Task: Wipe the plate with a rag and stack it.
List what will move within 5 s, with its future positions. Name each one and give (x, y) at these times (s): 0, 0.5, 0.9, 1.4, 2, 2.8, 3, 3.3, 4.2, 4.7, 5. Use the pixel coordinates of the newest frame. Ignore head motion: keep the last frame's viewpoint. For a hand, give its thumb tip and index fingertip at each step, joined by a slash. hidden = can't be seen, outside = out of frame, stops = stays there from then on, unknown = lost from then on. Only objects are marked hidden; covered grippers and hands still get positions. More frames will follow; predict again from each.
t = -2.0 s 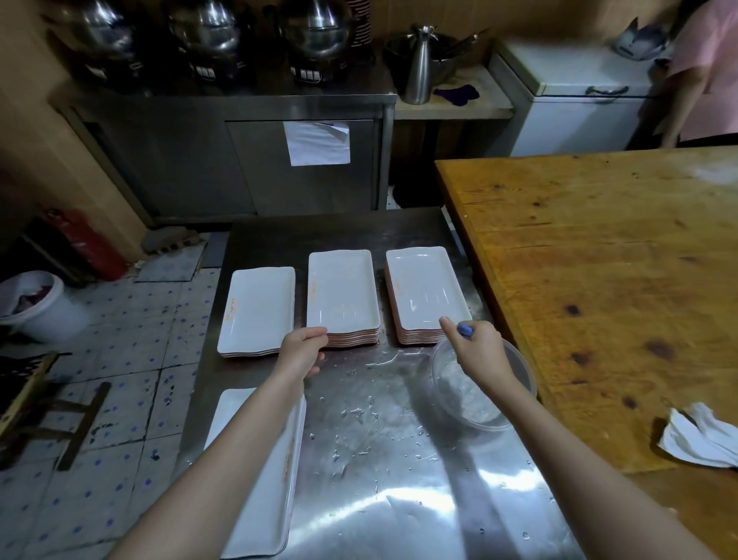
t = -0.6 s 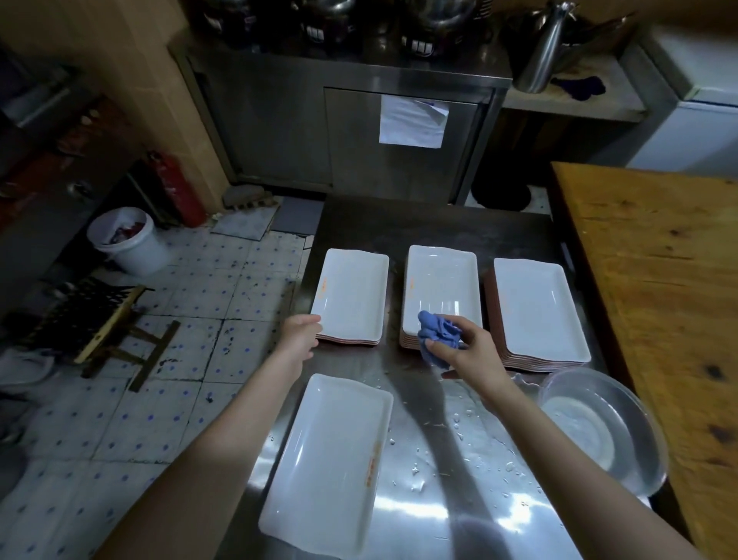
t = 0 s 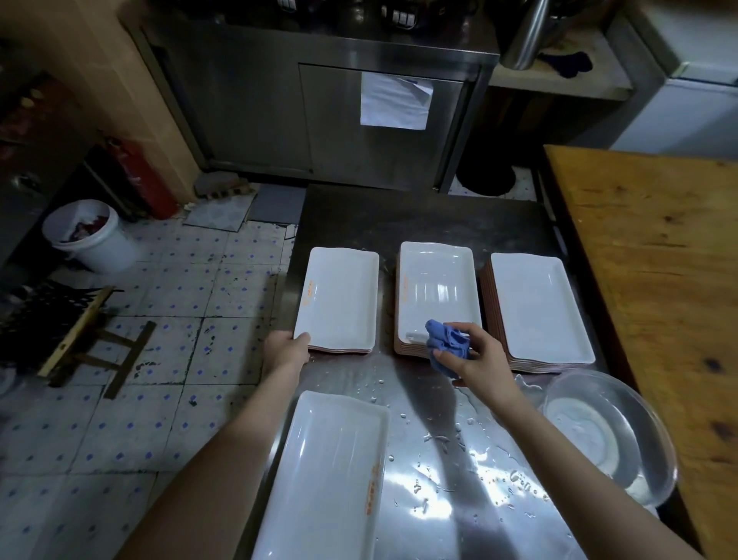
blue rag: (447, 344) (446, 345) (483, 361) (608, 406) (598, 405) (519, 373) (525, 377) (603, 364) (599, 375) (473, 427) (490, 440)
white rectangular plate: (339, 298) (323, 310) (334, 318) (454, 359) (510, 391) (533, 416) (530, 424) (522, 419) (509, 406) (524, 397) (534, 403)
left hand: (307, 339)/(306, 344) (273, 352)/(284, 342) (265, 344)/(281, 338) (379, 337)/(393, 346) (465, 332)/(477, 332) (474, 345)/(484, 342) (468, 352)/(488, 356) (460, 354)/(477, 353) (437, 351)/(445, 342) (439, 345)/(451, 340) (449, 349)/(453, 341)
right hand: (433, 352)/(440, 330) (432, 354)/(439, 334) (468, 370)/(476, 346) (587, 413)/(602, 383) (579, 413)/(594, 389) (519, 394)/(519, 362) (536, 401)/(536, 361) (608, 385)/(617, 352) (597, 384)/(616, 359) (474, 469)/(469, 419) (491, 467)/(482, 436)

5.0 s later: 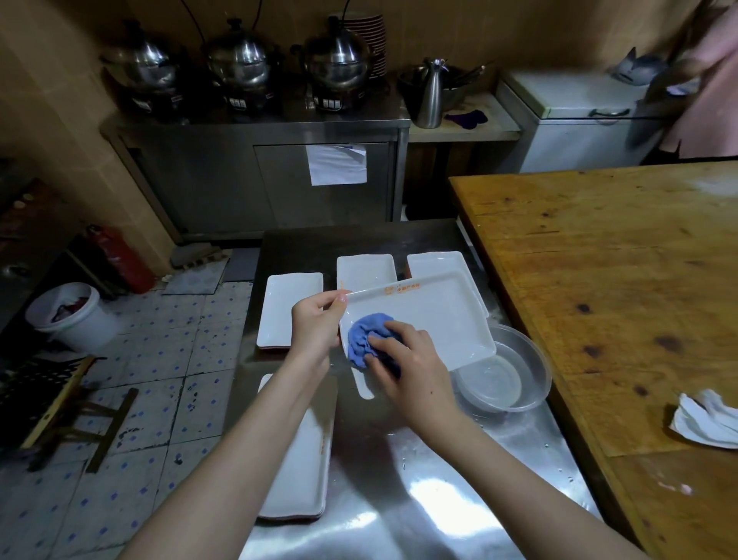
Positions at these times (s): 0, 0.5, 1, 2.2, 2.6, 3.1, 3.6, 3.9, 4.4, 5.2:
blue rag: (370, 339) (426, 314) (373, 344) (421, 342) (364, 370) (332, 389) (337, 383) (335, 394) (329, 388) (377, 336)
white rectangular plate: (417, 330) (395, 329) (406, 329) (376, 344) (371, 350) (305, 393) (277, 444) (277, 443) (290, 446) (290, 446)
left hand: (344, 294)/(350, 292) (327, 295)/(336, 292) (333, 296)/(340, 297) (306, 320)/(315, 315) (296, 330)/(303, 325) (225, 391)/(232, 385) (191, 481)/(195, 473) (200, 496)/(203, 490) (209, 470)/(216, 462) (250, 353)/(251, 350)
right hand: (369, 352)/(369, 342) (429, 328)/(428, 310) (379, 372)/(375, 346) (431, 354)/(424, 339) (375, 395)/(364, 376) (349, 402)/(335, 389) (348, 395)/(340, 380) (345, 406)/(337, 392) (340, 396)/(331, 383) (387, 345)/(380, 333)

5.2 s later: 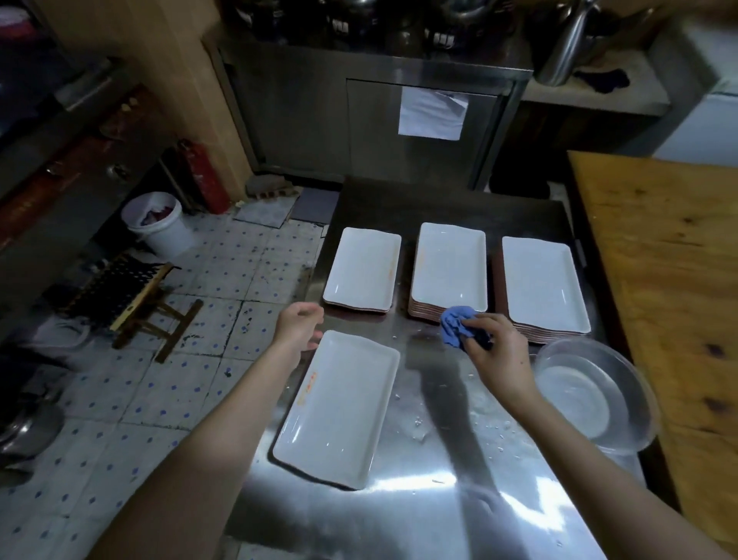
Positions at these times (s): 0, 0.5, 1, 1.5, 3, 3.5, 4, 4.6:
blue rag: (459, 326) (457, 309) (441, 303) (459, 322) (584, 346) (564, 324) (506, 302) (579, 312)
white rectangular plate: (363, 268) (365, 267) (361, 273) (342, 283) (505, 329) (499, 333) (522, 338) (519, 337)
left hand: (319, 307)/(320, 304) (338, 289)/(333, 291) (323, 305)/(330, 304) (304, 314)/(315, 301) (454, 278)/(475, 281) (467, 265)/(478, 267) (491, 277)/(504, 279) (478, 274)/(496, 275)
right hand: (468, 338)/(463, 323) (464, 322)/(461, 307) (449, 314)/(445, 301) (466, 334)/(465, 319) (590, 360)/(595, 344) (571, 336)/(574, 319) (512, 313)/(515, 295) (587, 322)/(592, 304)

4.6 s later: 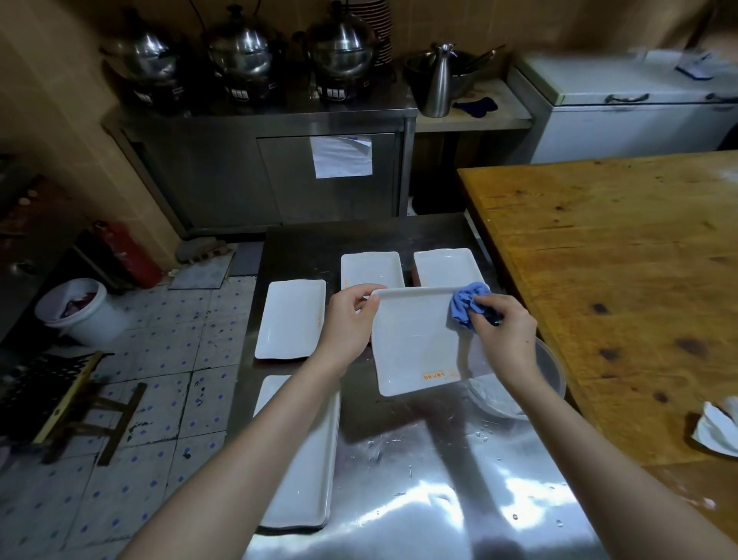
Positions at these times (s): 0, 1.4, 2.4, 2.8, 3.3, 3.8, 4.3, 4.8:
blue rag: (469, 304) (399, 340) (401, 357) (456, 335) (438, 311) (373, 347) (402, 356) (407, 356)
white rectangular plate: (428, 337) (425, 318) (423, 333) (410, 341) (404, 356) (421, 344) (397, 338) (350, 365)
left hand: (375, 291)/(389, 289) (358, 291)/(368, 288) (360, 310)/(369, 305) (341, 316)/(359, 310) (337, 319)/(359, 317) (345, 313)/(357, 306) (322, 307)/(338, 303) (273, 351)/(289, 341)
right hand: (477, 310)/(478, 294) (410, 357)/(404, 341) (414, 378)/(405, 360) (461, 351)/(459, 334) (443, 326)/(439, 309) (386, 367)/(374, 349) (417, 372)/(404, 361) (421, 371)/(412, 356)

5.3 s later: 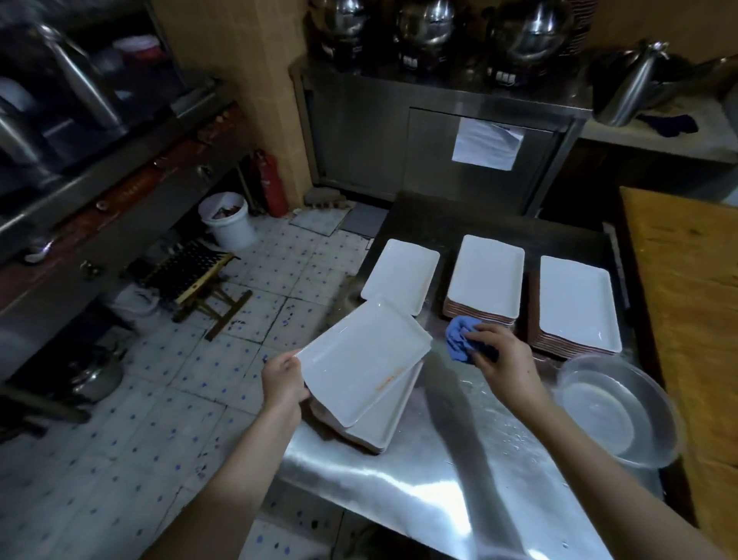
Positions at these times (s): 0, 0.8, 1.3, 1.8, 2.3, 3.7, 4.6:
blue rag: (464, 338) (432, 343) (449, 334) (482, 330) (475, 326) (587, 363) (623, 373)
white rectangular plate: (364, 359) (364, 377) (372, 383) stops
white rectangular plate: (401, 275) (401, 275) (401, 275) (401, 275) (399, 274) (493, 312) (548, 349)
left hand: (296, 368)/(310, 353) (298, 389)/(305, 379) (320, 349)/(327, 339) (357, 301)/(361, 292) (367, 296)/(362, 292) (436, 281)/(444, 283) (514, 278)/(517, 284)
right hand: (472, 354)/(467, 337) (442, 354)/(437, 339) (458, 346)/(454, 331) (491, 341)/(488, 327) (482, 337)/(479, 324) (597, 382)/(598, 362) (633, 390)/(635, 371)

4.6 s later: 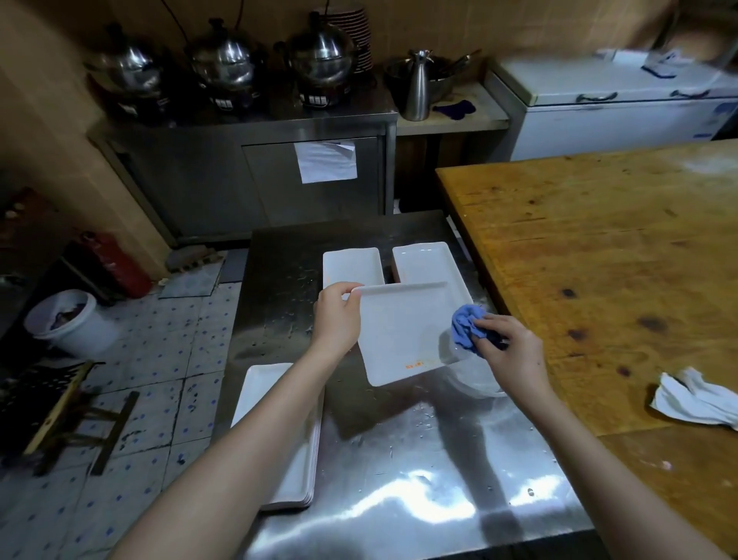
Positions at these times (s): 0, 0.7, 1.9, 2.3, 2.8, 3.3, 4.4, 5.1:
blue rag: (468, 327) (402, 321) (370, 336) (374, 352) (416, 340) (383, 354) (433, 323) (430, 334)
white rectangular plate: (411, 331) (428, 351) (416, 341) (400, 328) (383, 337) (409, 341) (397, 351) (388, 336)
left hand: (356, 284)/(364, 288) (365, 304)/(378, 304) (344, 302)/(354, 301) (330, 290)/(340, 290) (310, 298)/(324, 297) (333, 308)/(344, 309) (329, 312)/(343, 310) (321, 303)/(339, 300)
right hand: (478, 337)/(475, 321) (411, 332)/(406, 313) (375, 355)/(369, 338) (383, 371)/(376, 352) (420, 358)/(417, 339) (392, 372)/(386, 355) (438, 340)/(436, 321) (435, 350)/(432, 332)

